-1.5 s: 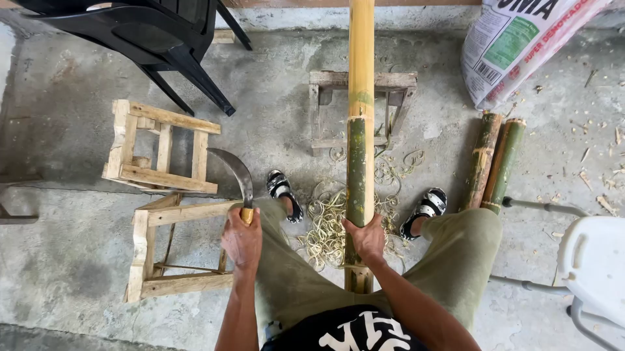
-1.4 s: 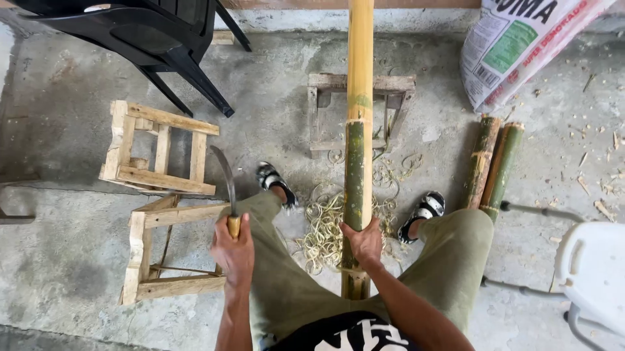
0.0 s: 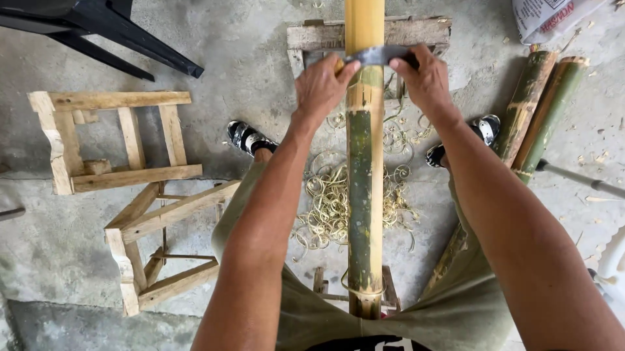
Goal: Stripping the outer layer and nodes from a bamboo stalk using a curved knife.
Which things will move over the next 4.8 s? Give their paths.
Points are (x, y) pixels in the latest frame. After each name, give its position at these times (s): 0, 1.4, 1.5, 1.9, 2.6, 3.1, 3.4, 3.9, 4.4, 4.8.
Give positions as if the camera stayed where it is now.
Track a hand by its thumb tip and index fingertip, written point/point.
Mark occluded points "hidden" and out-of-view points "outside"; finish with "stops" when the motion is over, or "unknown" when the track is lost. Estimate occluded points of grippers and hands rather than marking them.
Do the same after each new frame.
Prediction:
curved knife with wooden handle: (371, 56) (366, 267) (366, 233) (376, 71) (377, 139) (369, 240) (362, 249) (368, 76) (367, 127) (367, 212)
left hand: (357, 64)/(341, 74) (352, 272)/(337, 269) (349, 239)/(336, 241) (360, 76)/(341, 89) (364, 147)/(342, 147) (358, 248)/(339, 244) (347, 258)/(333, 254) (355, 80)/(339, 85) (355, 132)/(339, 132) (355, 217)/(340, 212)
right hand: (391, 62)/(399, 60) (386, 280)/(401, 278) (391, 241)/(398, 246) (394, 78)/(406, 81) (391, 148)/(415, 149) (392, 244)/(403, 251) (387, 256)/(396, 262) (381, 84)/(402, 82) (382, 132)/(401, 134) (387, 219)/(400, 222)

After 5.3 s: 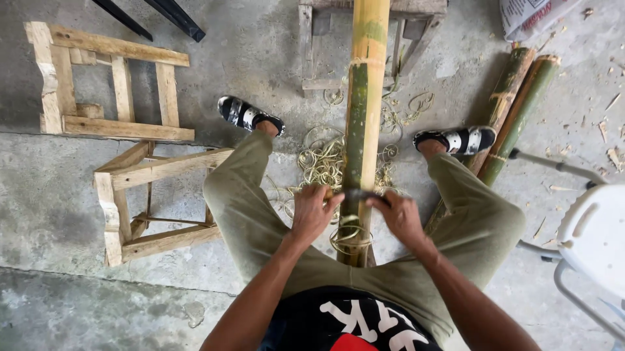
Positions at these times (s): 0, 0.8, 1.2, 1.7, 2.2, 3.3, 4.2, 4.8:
curved knife with wooden handle: (355, 194) (375, 55) (367, 132) (349, 217) (370, 40) (360, 148) (369, 34) (364, 104)
left hand: (343, 201)/(330, 199) (362, 59)/(347, 65) (356, 135)/(341, 133) (338, 214)/(326, 212) (358, 43)/(344, 53) (348, 149)/(335, 145) (358, 35)/(344, 40) (352, 104)/(338, 101)
right hand: (371, 203)/(384, 210) (386, 59)/(402, 61) (382, 139)/(398, 145) (366, 221)/(380, 226) (384, 38)/(400, 42) (373, 153)/(391, 162) (383, 35)/(401, 41) (376, 107)/(398, 114)

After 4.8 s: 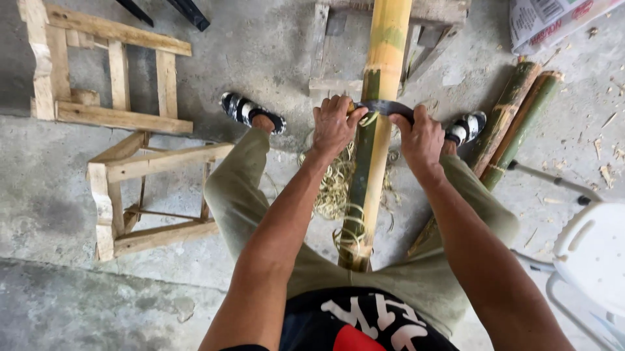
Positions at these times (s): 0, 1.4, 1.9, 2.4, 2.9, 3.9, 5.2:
curved knife with wooden handle: (379, 107) (379, 52) (367, 143) (336, 211) (277, 92) (390, 29) (355, 222)
long partly peeled bamboo pole: (377, 119) (377, 119) (377, 119) (377, 119) (365, 105) (370, 104) (370, 104)
left hand: (366, 107)/(351, 103) (368, 56)/(352, 57) (355, 144)/(342, 135) (325, 211)/(314, 215) (261, 131)/(267, 143) (375, 31)/(359, 36) (340, 225)/(327, 219)
right hand: (391, 112)/(413, 120) (405, 51)/(416, 56) (382, 149)/(401, 161) (363, 217)/(375, 221) (335, 172)/(368, 167) (408, 32)/(414, 42) (373, 232)/(382, 236)

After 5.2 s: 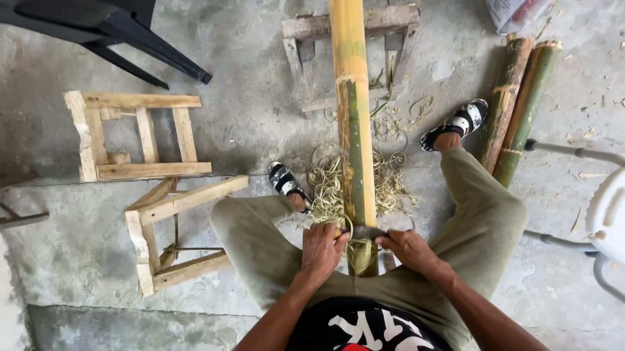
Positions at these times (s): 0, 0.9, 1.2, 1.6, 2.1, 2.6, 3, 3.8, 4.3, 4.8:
curved knife with wooden handle: (362, 232) (359, 68) (362, 116) (362, 220) (359, 86) (361, 94) (360, 175) (359, 62) (363, 111) (359, 228)
left hand: (347, 236)/(335, 232) (345, 76)/(334, 82) (349, 121)/(336, 125) (350, 219)/(338, 216) (342, 95)/(332, 97) (345, 98)/(334, 102) (348, 180)/(337, 175) (344, 71)/(332, 74) (349, 118)/(337, 119) (345, 229)/(333, 231)
right hand: (382, 240)/(393, 243) (371, 74)/(385, 75) (374, 123)/(390, 125) (378, 222)/(388, 229) (373, 89)/(384, 94) (373, 97)/(388, 100) (375, 179)/(390, 186) (369, 66)/(384, 68) (374, 117)/(388, 117) (373, 237)/(391, 240)

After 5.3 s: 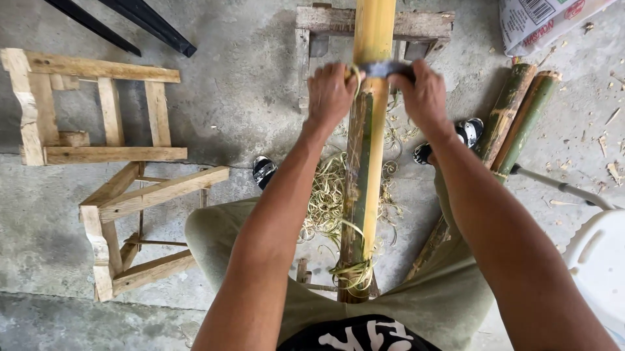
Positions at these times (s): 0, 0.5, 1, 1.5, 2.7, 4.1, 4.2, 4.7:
curved knife with wooden handle: (378, 69) (378, 126) (359, 239) (373, 102) (351, 244) (356, 241) (353, 246) (375, 72)
left hand: (356, 75)/(347, 76) (359, 131)/(347, 132) (342, 243)/(331, 234) (356, 107)/(343, 108) (330, 247)/(324, 241) (340, 244)/(329, 237) (335, 248)/(330, 237) (368, 89)/(345, 72)
right hand: (395, 69)/(405, 75) (393, 133)/(406, 139) (376, 247)/(391, 255) (391, 103)/(403, 111) (366, 258)/(387, 265) (376, 245)/(388, 256) (367, 258)/(384, 266) (391, 77)/(406, 79)

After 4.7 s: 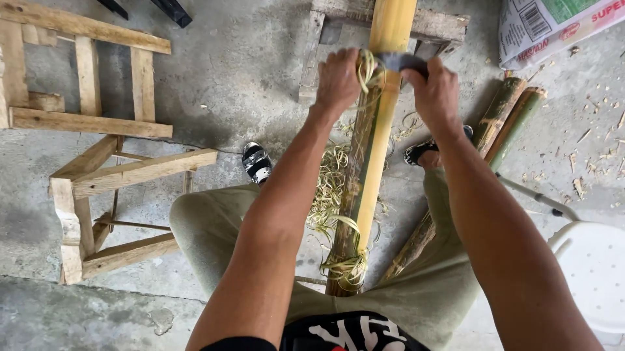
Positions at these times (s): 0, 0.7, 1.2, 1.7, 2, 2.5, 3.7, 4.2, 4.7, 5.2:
curved knife with wooden handle: (391, 61) (364, 217) (379, 100) (386, 93) (375, 162) (350, 212) (363, 244) (268, 175) (265, 205) (259, 203)
left hand: (381, 79)/(359, 59) (352, 220)/(342, 207) (364, 100)/(353, 105) (359, 102)/(352, 94) (355, 161)/(344, 151) (332, 213)/(322, 216) (341, 245)/(332, 239) (266, 214)/(249, 214) (255, 228)/(242, 226) (250, 229)/(236, 227)
right hand: (407, 68)/(421, 72) (382, 224)/(391, 235) (396, 102)/(410, 109) (403, 100)/(419, 107) (387, 172)/(406, 180) (367, 223)/(382, 225) (374, 252)/(389, 251) (355, 289)/(358, 252) (372, 238)/(365, 239) (380, 252)/(371, 244)

